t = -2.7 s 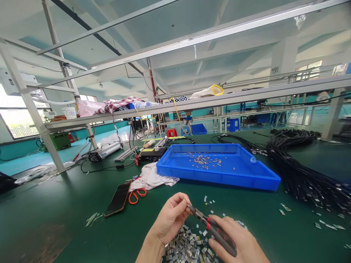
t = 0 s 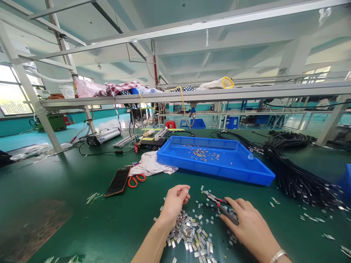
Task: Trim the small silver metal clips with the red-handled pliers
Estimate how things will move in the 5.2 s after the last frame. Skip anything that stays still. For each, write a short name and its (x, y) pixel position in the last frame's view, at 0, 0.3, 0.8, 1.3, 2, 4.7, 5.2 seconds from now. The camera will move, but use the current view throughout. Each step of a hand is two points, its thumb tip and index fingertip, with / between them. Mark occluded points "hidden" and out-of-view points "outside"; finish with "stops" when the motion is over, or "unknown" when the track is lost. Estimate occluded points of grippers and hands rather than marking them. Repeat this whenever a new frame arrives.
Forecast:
red-handled pliers: (222, 206) (221, 205) (221, 205) (219, 203) (214, 209) hidden hidden
small silver metal clip: hidden hidden hidden (197, 196) (195, 191) (189, 195) (185, 203)
left hand: (188, 188)/(190, 188) (191, 198)/(192, 200) (202, 217)/(204, 220) (198, 191)/(197, 190) (194, 190)/(193, 188) (191, 192)/(189, 193) (190, 207)/(184, 205)
right hand: (224, 213)/(225, 199) (224, 211)/(225, 198) (224, 210)/(225, 197) (219, 211)/(217, 200) (215, 219)/(210, 203) unknown

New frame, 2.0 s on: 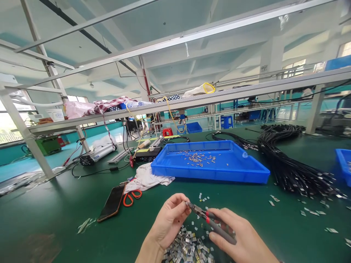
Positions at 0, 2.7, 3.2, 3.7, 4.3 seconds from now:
red-handled pliers: (211, 219) hidden hidden (228, 199) (209, 219)
small silver metal clip: (188, 203) (181, 208) (176, 219) (195, 210) (187, 202)
left hand: (187, 201)/(186, 200) (182, 205)/(181, 206) (180, 223)/(177, 220) (196, 208)/(195, 207) (184, 200)/(186, 200)

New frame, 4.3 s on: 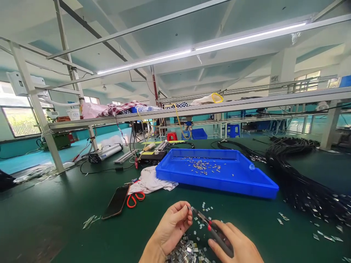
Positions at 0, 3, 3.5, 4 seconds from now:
small silver metal clip: (191, 208) (190, 210) (182, 225) (186, 220)
left hand: (188, 206)/(190, 207) (189, 207)/(189, 209) (188, 223)/(183, 226) (187, 219)/(187, 219)

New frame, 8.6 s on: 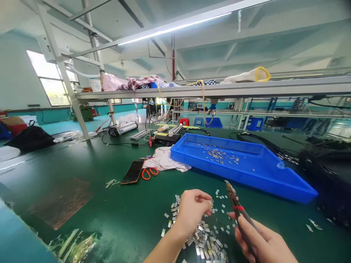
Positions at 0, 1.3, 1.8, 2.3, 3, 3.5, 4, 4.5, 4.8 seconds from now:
red-handled pliers: hidden (227, 217) (227, 217) (227, 217) (230, 214) (226, 215) (225, 216) (231, 211) (236, 208)
small silver metal clip: (212, 202) (204, 193) (205, 196) (205, 195) (207, 196) (206, 193) (207, 194) (213, 200) (234, 223)
left hand: (212, 202)/(211, 200) (206, 193)/(204, 190) (206, 195)/(205, 192) (207, 195)/(206, 193) (208, 195)/(205, 192) (207, 194)/(204, 191) (209, 194)/(205, 192) (218, 201)/(210, 198) (241, 225)/(230, 220)

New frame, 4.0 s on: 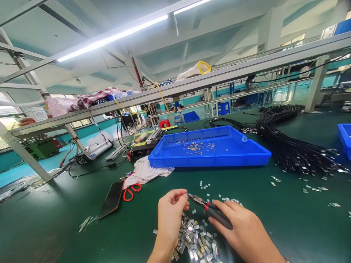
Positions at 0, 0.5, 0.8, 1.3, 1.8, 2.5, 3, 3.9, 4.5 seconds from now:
red-handled pliers: (210, 208) (215, 200) (219, 194) (219, 194) (218, 194) (219, 194) (218, 195) (218, 196) (218, 198)
small silver metal clip: (188, 194) (195, 197) (216, 213) (233, 229) (234, 229) (231, 226) (225, 220) (218, 216) (215, 218)
left hand: (189, 194)/(187, 192) (197, 197)/(193, 196) (220, 213)/(214, 211) (238, 229)/(232, 227) (238, 230)/(233, 228) (236, 227)/(231, 225) (231, 221)/(226, 220) (222, 216)/(218, 213) (216, 219)/(215, 215)
right hand: (214, 216)/(212, 204) (218, 206)/(218, 199) (223, 201)/(225, 196) (223, 202)/(228, 194) (223, 203)/(228, 196) (223, 203)/(227, 196) (224, 204)/(226, 196) stops

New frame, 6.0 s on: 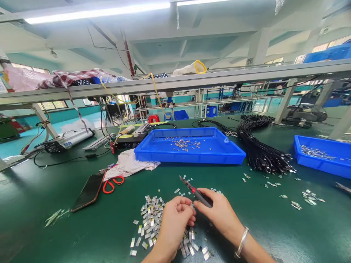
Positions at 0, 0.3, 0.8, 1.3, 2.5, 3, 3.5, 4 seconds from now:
red-handled pliers: (196, 193) (196, 193) (198, 188) (205, 187) stops
small silver metal clip: hidden hidden hidden hidden hidden (176, 176) (190, 187) (188, 186)
left hand: (194, 209)/(194, 206) (196, 209)/(195, 206) (197, 212)/(197, 208) (207, 232)/(217, 226) (175, 190)/(179, 191) (177, 175)/(180, 176) (191, 187)/(190, 184) (188, 188)/(187, 185)
right hand: (197, 201)/(194, 194) (197, 201)/(194, 193) (199, 195)/(197, 190) (204, 193)/(206, 185) stops

